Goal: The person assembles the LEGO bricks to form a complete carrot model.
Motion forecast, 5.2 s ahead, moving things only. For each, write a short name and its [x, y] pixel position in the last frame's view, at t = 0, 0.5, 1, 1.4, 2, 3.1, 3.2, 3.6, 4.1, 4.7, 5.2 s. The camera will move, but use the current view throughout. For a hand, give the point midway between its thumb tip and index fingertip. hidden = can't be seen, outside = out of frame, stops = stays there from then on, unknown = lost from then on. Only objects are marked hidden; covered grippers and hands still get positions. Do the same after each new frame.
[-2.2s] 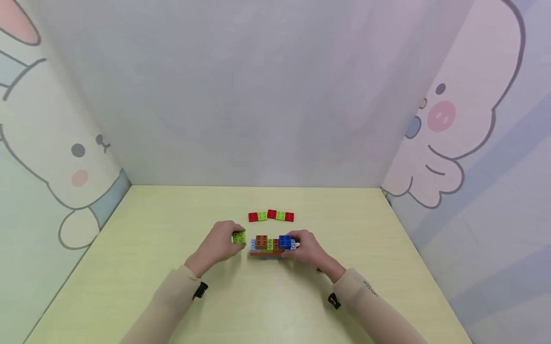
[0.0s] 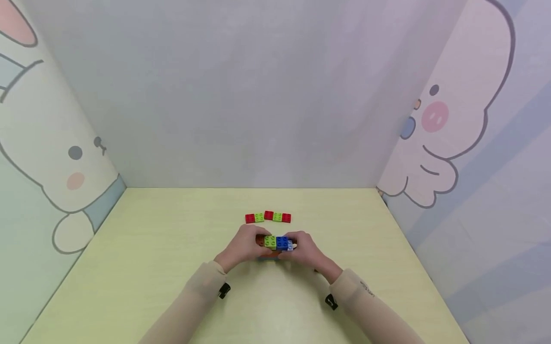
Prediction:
left hand: [272, 248] [273, 249] [273, 249] [272, 250] [272, 250] [260, 252] stops
right hand: [278, 253] [278, 253] [278, 253] [278, 253] [278, 253] [278, 252] [279, 252] [280, 254] [285, 254] [293, 252] [300, 255]

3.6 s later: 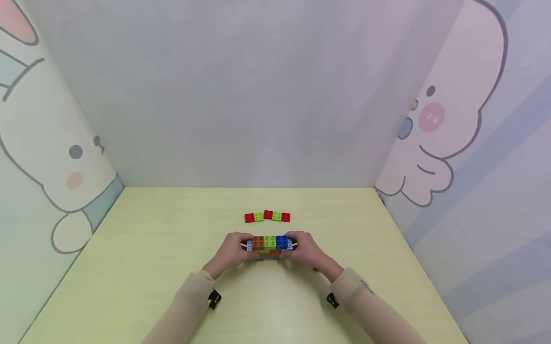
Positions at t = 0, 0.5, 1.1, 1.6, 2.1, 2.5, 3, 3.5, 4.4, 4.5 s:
brown LEGO brick: hidden hidden [303, 253] [303, 253] [306, 253] [305, 247] [301, 232] [288, 229] [279, 235] [279, 235]
right hand: [280, 253] [285, 252] [292, 251] [300, 254] [302, 256] [301, 249] [296, 236] [282, 233] [273, 241] [273, 241]

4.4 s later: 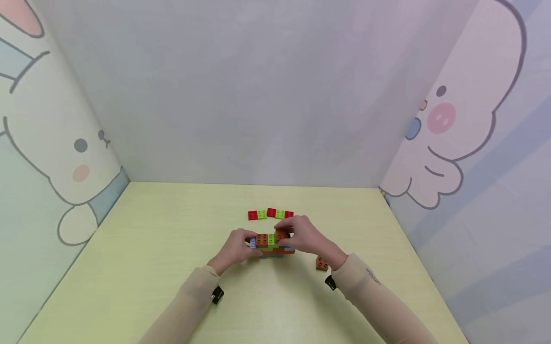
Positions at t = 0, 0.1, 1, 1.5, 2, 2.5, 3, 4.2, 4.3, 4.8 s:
right hand: [275, 240] [275, 240] [274, 241] [273, 242] [273, 242] [273, 243] [273, 243] [314, 264] [317, 267] [317, 270]

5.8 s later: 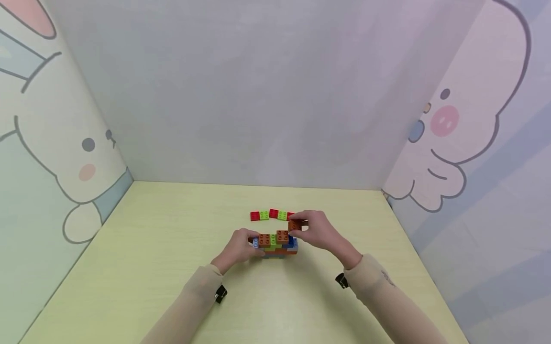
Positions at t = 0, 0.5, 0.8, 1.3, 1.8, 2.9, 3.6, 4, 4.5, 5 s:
brown LEGO brick: [295, 226] [274, 227] [270, 231] [271, 234] stops
right hand: [289, 230] [267, 232] [263, 236] [264, 240] [265, 240] [265, 242] [274, 245] [284, 247] [287, 249] [300, 232]

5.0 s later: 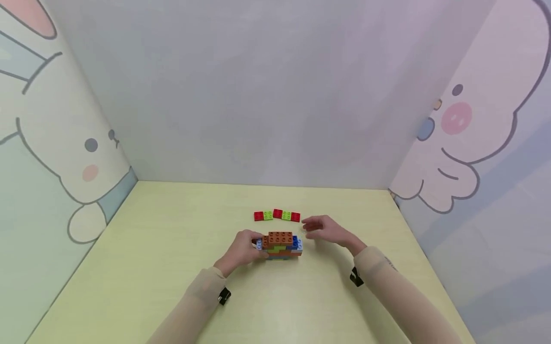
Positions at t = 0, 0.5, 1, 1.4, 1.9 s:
right hand: [303, 234] [296, 220] [293, 222] stops

